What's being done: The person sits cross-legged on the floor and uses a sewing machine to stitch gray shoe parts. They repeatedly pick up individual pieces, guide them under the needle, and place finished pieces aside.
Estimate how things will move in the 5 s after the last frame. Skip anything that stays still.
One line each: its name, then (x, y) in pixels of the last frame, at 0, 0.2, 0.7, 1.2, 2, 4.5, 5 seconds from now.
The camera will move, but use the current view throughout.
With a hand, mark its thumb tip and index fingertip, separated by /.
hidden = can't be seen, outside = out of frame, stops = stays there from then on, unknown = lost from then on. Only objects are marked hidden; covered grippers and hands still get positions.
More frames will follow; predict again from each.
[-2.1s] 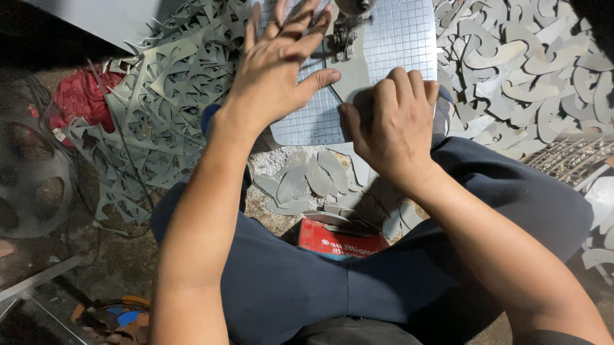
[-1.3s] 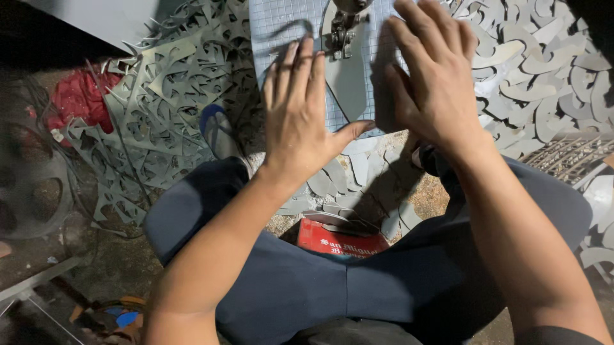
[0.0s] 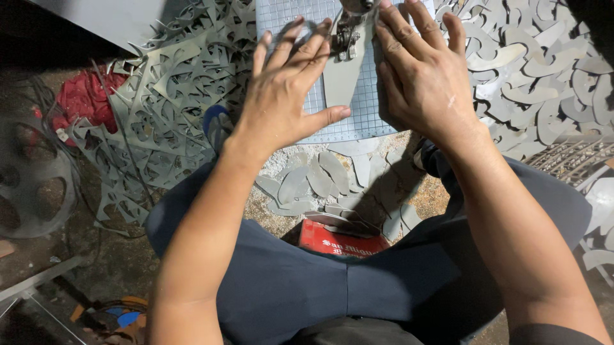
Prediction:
flat gray shoe piece: (344, 59) (343, 59) (342, 58) (343, 53) (348, 43) outside outside
left hand: (348, 115)/(322, 46) (344, 114)/(320, 41) (336, 110)/(315, 45) (323, 102)/(306, 33) (306, 84)/(279, 23) unknown
right hand: (390, 67)/(383, 28) (390, 66)/(384, 26) (393, 66)/(387, 28) (395, 69)/(389, 33) (395, 79)/(389, 46) (378, 39)/outside (413, 57)/(423, 11)

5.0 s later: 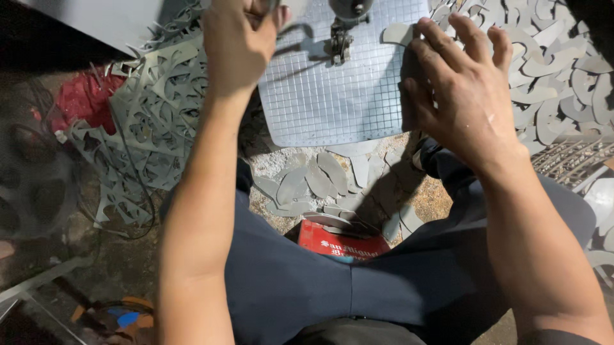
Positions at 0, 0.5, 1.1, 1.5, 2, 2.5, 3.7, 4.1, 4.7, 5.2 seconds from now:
flat gray shoe piece: (291, 8) (236, 53) (406, 195) (406, 185) hidden hidden hidden hidden hidden hidden
flat gray shoe piece: hidden hidden hidden hidden hidden (358, 225) (384, 94) (360, 103) (365, 94) (363, 94)
left hand: (281, 9)/(266, 14) (223, 85)/(219, 79) (370, 202)/(375, 187) (387, 182)/(390, 178) (310, 189)/(298, 162) (355, 220)/(358, 208) (345, 124)/(348, 134) (331, 124)/(316, 85) (343, 115)/(330, 82) (341, 109)/(331, 80)

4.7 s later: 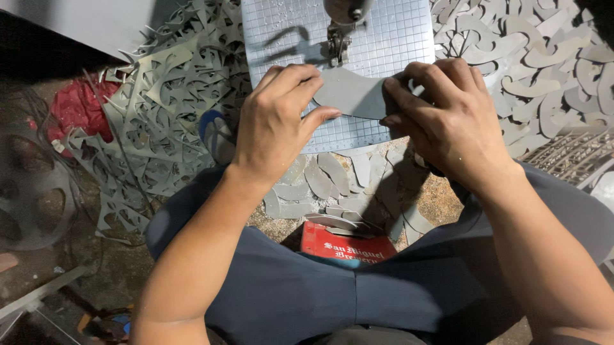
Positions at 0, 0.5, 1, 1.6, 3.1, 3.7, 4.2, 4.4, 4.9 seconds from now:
flat gray shoe piece: (357, 94) (355, 94) (354, 94) (356, 92) (350, 86) (346, 83) (345, 81) stops
left hand: (335, 116)/(320, 82) (333, 110)/(321, 80) (332, 110)/(321, 80) (333, 109)/(321, 77) (324, 93)/(316, 65) (316, 83)/(312, 62) (314, 80)/(308, 53) (315, 77)/(306, 48) (314, 74)/(306, 36)
right hand: (389, 118)/(385, 83) (388, 119)/(388, 89) (385, 119)/(388, 90) (387, 119)/(390, 89) (375, 114)/(387, 90) (367, 109)/(382, 87) (361, 113)/(380, 90) (359, 113)/(380, 92) (353, 112)/(375, 97)

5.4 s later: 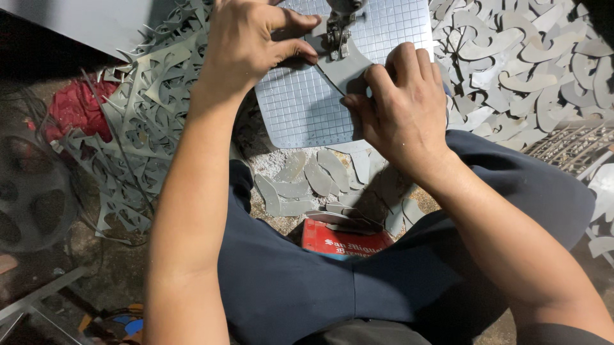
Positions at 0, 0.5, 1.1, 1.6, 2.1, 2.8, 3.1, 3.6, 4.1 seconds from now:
left hand: (314, 54)/(308, 22) (313, 46)/(303, 20) (318, 64)/(300, 23) (359, 101)/(311, 48) (353, 92)/(314, 43) (354, 94)/(315, 44) (350, 94)/(314, 36) (343, 95)/(319, 32) (333, 89)/(318, 34)
right hand: (348, 100)/(373, 85) (344, 99)/(373, 84) (355, 104)/(389, 70) (372, 110)/(404, 85) (370, 113)/(398, 85) (362, 112)/(392, 90) (356, 111)/(385, 91) (346, 108)/(374, 96) (331, 102)/(361, 97)

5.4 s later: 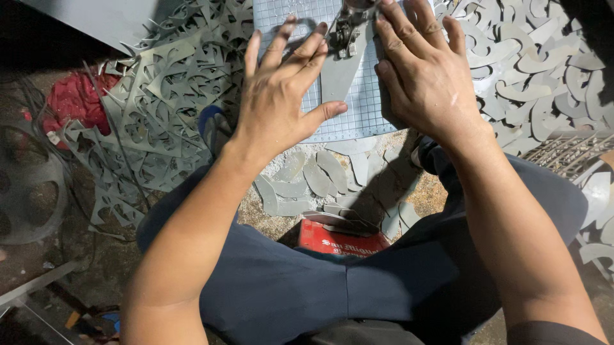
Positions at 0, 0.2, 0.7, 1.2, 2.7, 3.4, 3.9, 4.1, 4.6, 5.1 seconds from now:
flat gray shoe piece: (342, 61) (341, 61) (342, 58) (345, 52) (362, 43) (336, 6) (325, 7) (326, 57) (329, 157) hidden
left hand: (345, 110)/(320, 52) (342, 108)/(317, 48) (333, 107)/(315, 47) (323, 98)/(301, 41) unknown
right hand: (383, 65)/(384, 22) (385, 67)/(385, 21) (386, 70)/(385, 22) (388, 74)/(388, 28) (380, 112)/(383, 67) (363, 74)/(386, 18) (380, 60)/(389, 14) (390, 87)/(397, 39) (404, 173)/(401, 135) (546, 105)/(552, 68)

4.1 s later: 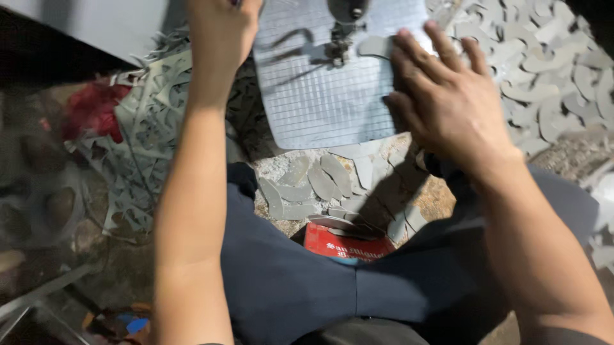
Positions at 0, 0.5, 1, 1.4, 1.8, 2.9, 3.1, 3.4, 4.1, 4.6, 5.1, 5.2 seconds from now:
flat gray shoe piece: (325, 60) (329, 159) hidden hidden hidden hidden hidden hidden hidden hidden hidden hidden
flat gray shoe piece: hidden hidden hidden hidden (399, 222) (363, 94) (364, 93) (365, 92) (367, 88) (367, 88) stops
left hand: outside (296, 171)/(297, 158) (330, 205)/(322, 191) (354, 166)/(363, 158) (386, 218)/(387, 219) (336, 108)/(336, 83) (337, 106)/(336, 80) (338, 106)/(337, 80) (341, 102)/(337, 79) (338, 94)/(335, 74) (333, 89)/(331, 65) (332, 88)/(330, 63)
right hand: (390, 88)/(396, 41) (406, 174)/(402, 136) (553, 103)/(558, 64) (542, 100)/(551, 60) (488, 142)/(486, 127) (395, 126)/(389, 83) (396, 124)/(391, 82) (397, 122)/(391, 80) (401, 110)/(397, 74) (401, 110)/(400, 75) (393, 111)/(400, 76) (393, 110)/(399, 75)

